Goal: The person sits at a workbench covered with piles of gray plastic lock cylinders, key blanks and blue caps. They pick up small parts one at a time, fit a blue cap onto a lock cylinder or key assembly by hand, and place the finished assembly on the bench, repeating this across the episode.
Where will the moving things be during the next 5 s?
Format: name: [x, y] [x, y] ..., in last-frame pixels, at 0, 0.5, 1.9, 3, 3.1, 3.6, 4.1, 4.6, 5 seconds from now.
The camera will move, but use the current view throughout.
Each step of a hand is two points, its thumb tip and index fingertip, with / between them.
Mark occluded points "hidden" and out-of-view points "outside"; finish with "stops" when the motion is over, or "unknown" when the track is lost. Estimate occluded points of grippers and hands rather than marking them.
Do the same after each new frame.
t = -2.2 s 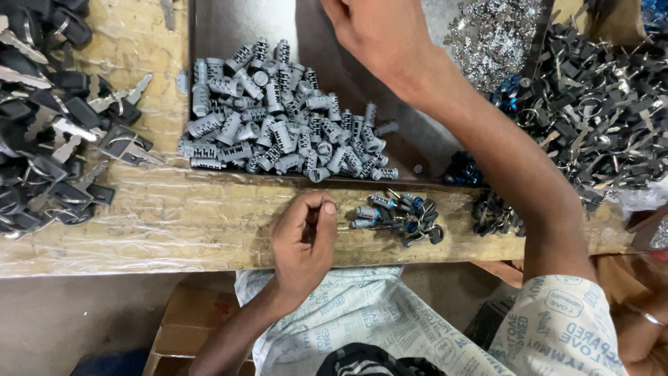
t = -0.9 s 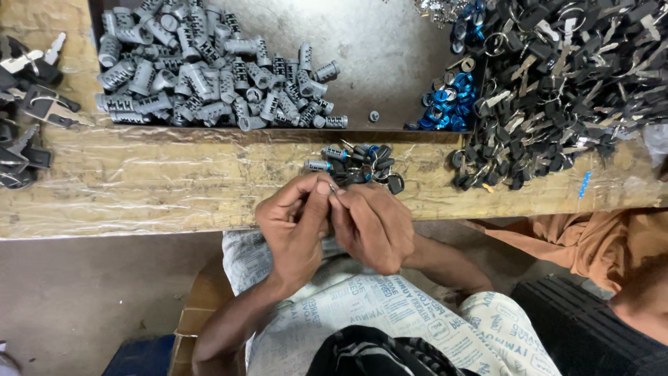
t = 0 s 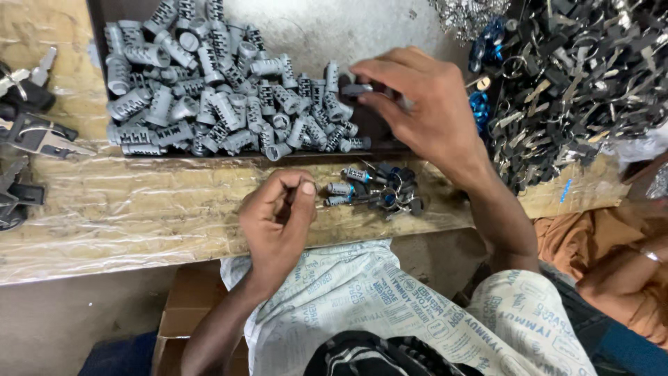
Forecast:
gray lock cylinder: [357, 90] [385, 210] [352, 232] [301, 200] [292, 199] [326, 224] [349, 245] [360, 275] hidden
blue cap: hidden hidden hidden [399, 73] [398, 70] [402, 103] [406, 139] [364, 273] [339, 254]
left hand: [311, 187]/[314, 189] [355, 210]/[370, 220] [347, 230]/[343, 217] [293, 195]/[291, 182] [287, 193]/[285, 183] [320, 221]/[315, 209] [351, 243]/[345, 232] [362, 270]/[355, 252] [371, 271]/[373, 264]
right hand: [372, 90]/[370, 56] [388, 214]/[398, 195] [350, 257]/[372, 233] [415, 70]/[433, 56] [395, 75]/[412, 64] [389, 75]/[411, 84] [406, 152]/[413, 151] [369, 279]/[376, 262] [359, 267]/[376, 263]

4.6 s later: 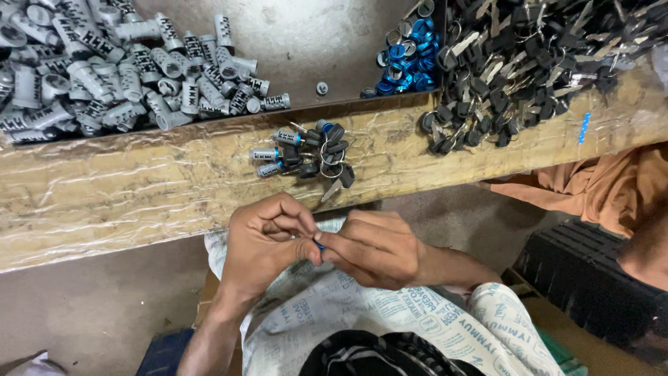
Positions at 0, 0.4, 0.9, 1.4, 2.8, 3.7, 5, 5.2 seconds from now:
blue cap: [320, 247] [282, 227] [224, 198] [233, 205] [218, 192] [221, 196] [233, 200] [237, 209]
bunch of black keys with lock cylinders: [309, 155] [309, 155] [308, 155] [321, 162] [282, 184] [288, 182] [317, 192] [312, 165]
left hand: [321, 244]/[313, 225] [325, 243]/[333, 237] [209, 204]/[243, 190] [218, 212]/[257, 196] [217, 185]/[208, 171] [221, 189]/[226, 176] [235, 196]/[234, 185] [230, 202]/[248, 198]
right hand: [327, 253]/[326, 232] [318, 241]/[330, 234] [319, 159]/[316, 129] [371, 147]/[359, 145] [250, 180]/[251, 168] [277, 185]/[276, 169] [283, 204]/[295, 193] [279, 219]/[288, 201]

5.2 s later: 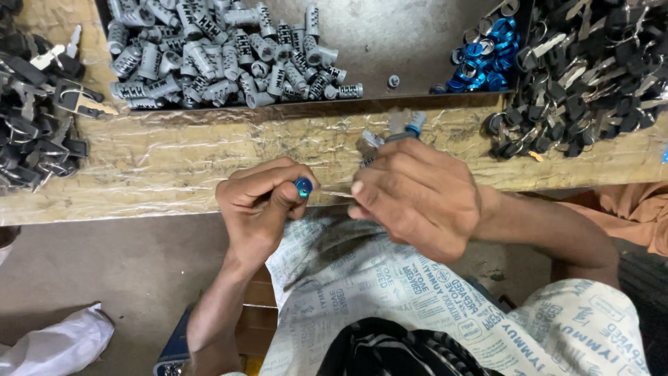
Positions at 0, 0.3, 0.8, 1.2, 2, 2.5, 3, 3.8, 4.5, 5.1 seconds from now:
blue cap: [303, 187] [316, 198] [326, 200] [318, 186] [308, 156] [321, 144] [323, 137] [325, 123] stops
bunch of black keys with lock cylinders: [384, 151] [384, 147] [390, 161] [378, 171] [362, 157] [358, 146] [369, 156] [361, 145] stops
left hand: [297, 181]/[310, 180] [313, 193]/[325, 193] [324, 195]/[332, 195] [319, 183]/[318, 172] [307, 151]/[310, 141] [314, 144]/[322, 134] [326, 154]/[339, 122] [332, 181]/[343, 176] [286, 155]/[292, 154] [304, 166]/[314, 174]
right hand: [345, 200]/[358, 182] [346, 215]/[354, 200] [348, 211]/[358, 196] [344, 192]/[355, 182] [333, 157]/[344, 154] [329, 147]/[339, 143] [367, 103]/[371, 82] [347, 181]/[331, 175] outside [398, 91]/[396, 101]

